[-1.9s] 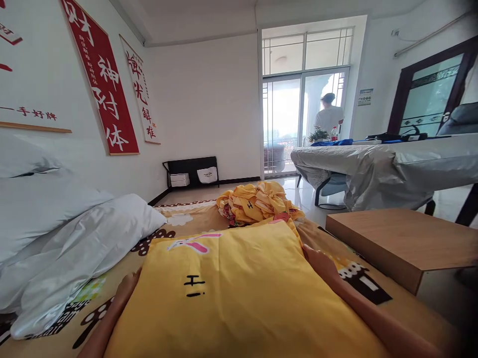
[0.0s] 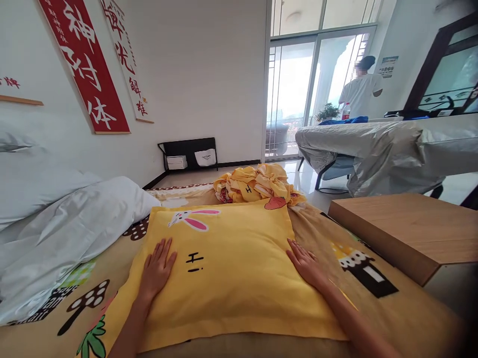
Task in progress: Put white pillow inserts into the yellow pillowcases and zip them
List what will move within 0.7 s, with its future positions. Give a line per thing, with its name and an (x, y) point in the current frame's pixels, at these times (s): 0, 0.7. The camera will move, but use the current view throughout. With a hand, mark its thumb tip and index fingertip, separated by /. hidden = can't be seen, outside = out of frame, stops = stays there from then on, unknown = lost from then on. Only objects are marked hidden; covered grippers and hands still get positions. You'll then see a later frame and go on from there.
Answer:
left hand: (173, 253)/(170, 240) (151, 283)/(148, 265)
right hand: (288, 252)/(288, 241) (211, 263)/(213, 242)

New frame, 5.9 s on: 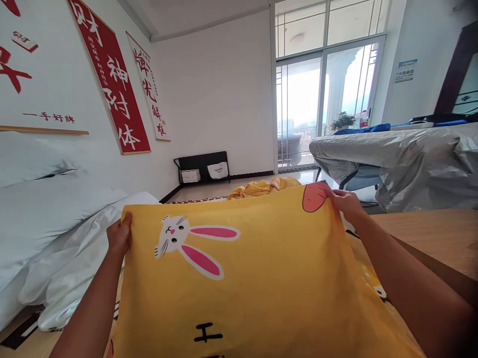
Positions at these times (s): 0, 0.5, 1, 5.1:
pillow in yellow bunny pillowcase: (243, 293) (243, 291) (240, 296) (456, 228)
right hand: (326, 189)/(324, 196) (234, 237)/(236, 234) (290, 241)/(293, 237) (308, 166)/(304, 159)

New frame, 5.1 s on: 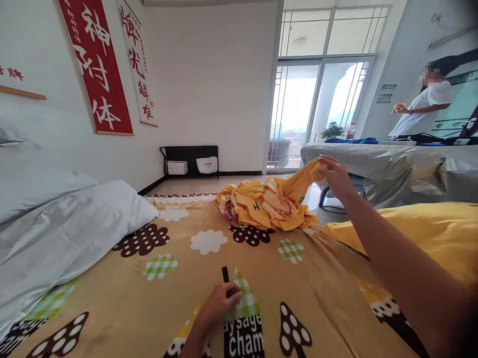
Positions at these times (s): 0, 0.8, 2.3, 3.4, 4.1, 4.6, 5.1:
empty yellow bunny pillowcase: (295, 189) (312, 292) outside hidden outside (213, 327) outside
left hand: (242, 295)/(243, 297) (285, 303)/(264, 270) (226, 208)/(216, 217) unknown
right hand: (316, 170)/(313, 161) (312, 164)/(290, 117) (226, 262)/(223, 248) (218, 297)/(203, 275) (229, 248)/(235, 230) (322, 195)/(319, 191) (314, 187)/(332, 197)

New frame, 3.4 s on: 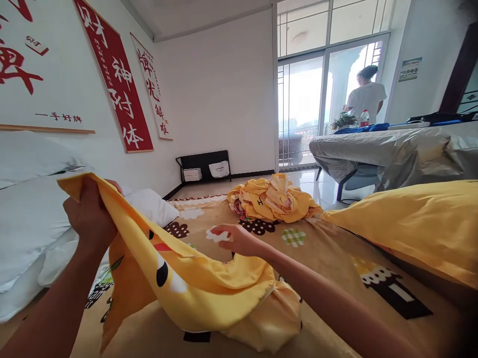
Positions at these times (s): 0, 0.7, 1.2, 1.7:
empty yellow bunny pillowcase: hidden (186, 255) (206, 238) (188, 249)
right hand: (219, 252)/(210, 240) (217, 211)/(225, 207) (251, 177)/(257, 176) (250, 173)/(269, 178)

